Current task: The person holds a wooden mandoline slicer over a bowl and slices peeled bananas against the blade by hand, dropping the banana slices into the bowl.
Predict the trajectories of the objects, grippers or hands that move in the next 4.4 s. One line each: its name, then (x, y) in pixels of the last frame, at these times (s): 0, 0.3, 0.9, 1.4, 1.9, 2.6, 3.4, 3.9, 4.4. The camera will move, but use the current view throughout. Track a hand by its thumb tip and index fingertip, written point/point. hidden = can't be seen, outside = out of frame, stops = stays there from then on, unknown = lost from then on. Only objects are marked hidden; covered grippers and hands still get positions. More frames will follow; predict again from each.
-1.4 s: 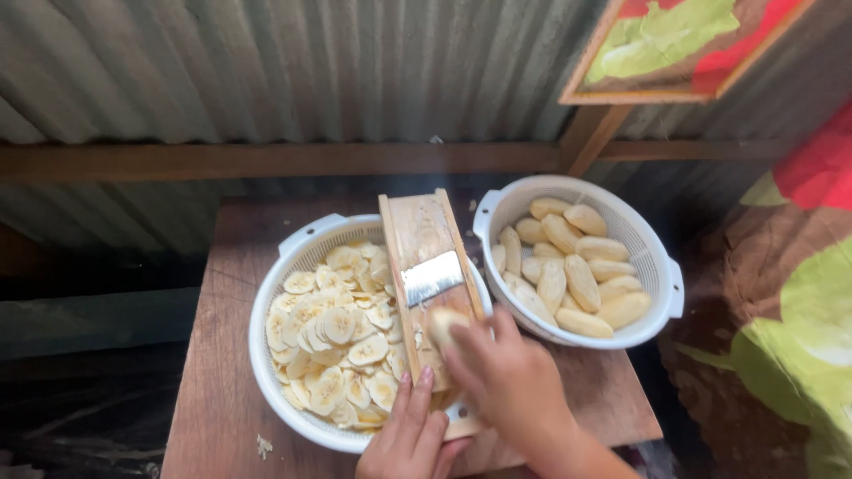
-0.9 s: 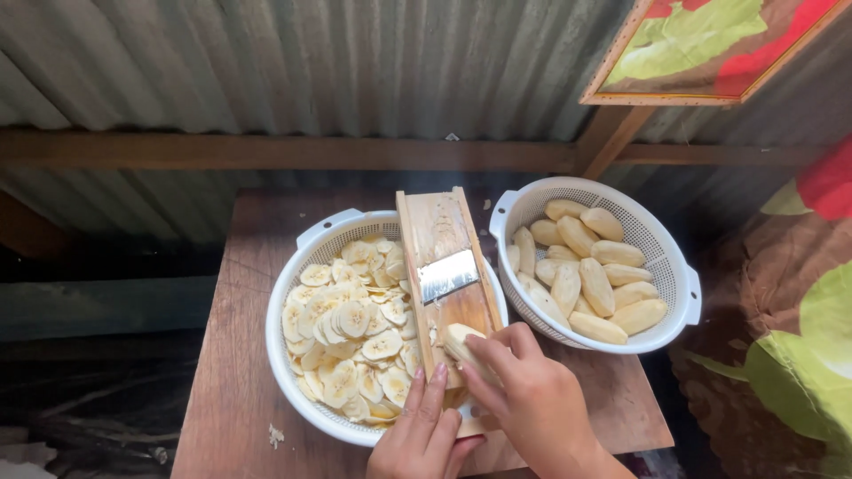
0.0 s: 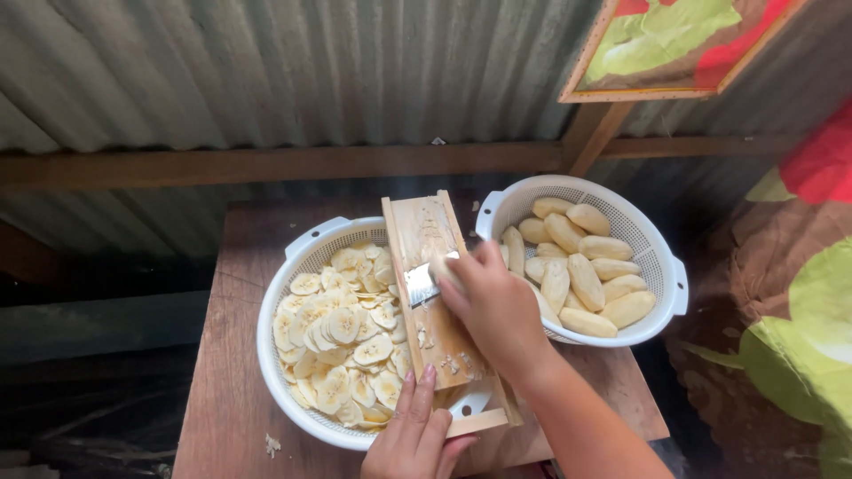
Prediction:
wooden mandoline slicer: (443, 309) (441, 303) (443, 314) (370, 284) (436, 305) stops
peeled banana: (446, 271) (453, 292) (442, 256) (511, 240) (461, 306) (455, 316) (430, 255) (463, 346) (450, 319)
left hand: (471, 436)/(439, 413) (470, 439)/(440, 416) (473, 444)/(439, 423) (325, 386)/(321, 360) (459, 438)/(430, 411) (465, 443)/(432, 419) (467, 448)/(430, 421) (471, 461)/(420, 341) (473, 436)/(419, 334)
right hand: (441, 281)/(449, 267) (455, 310)/(461, 294) (439, 268)/(453, 262) (542, 218)/(515, 231) (464, 319)/(463, 292) (452, 334)/(454, 310) (434, 271)/(428, 243) (471, 381)/(466, 344) (454, 347)/(450, 321)

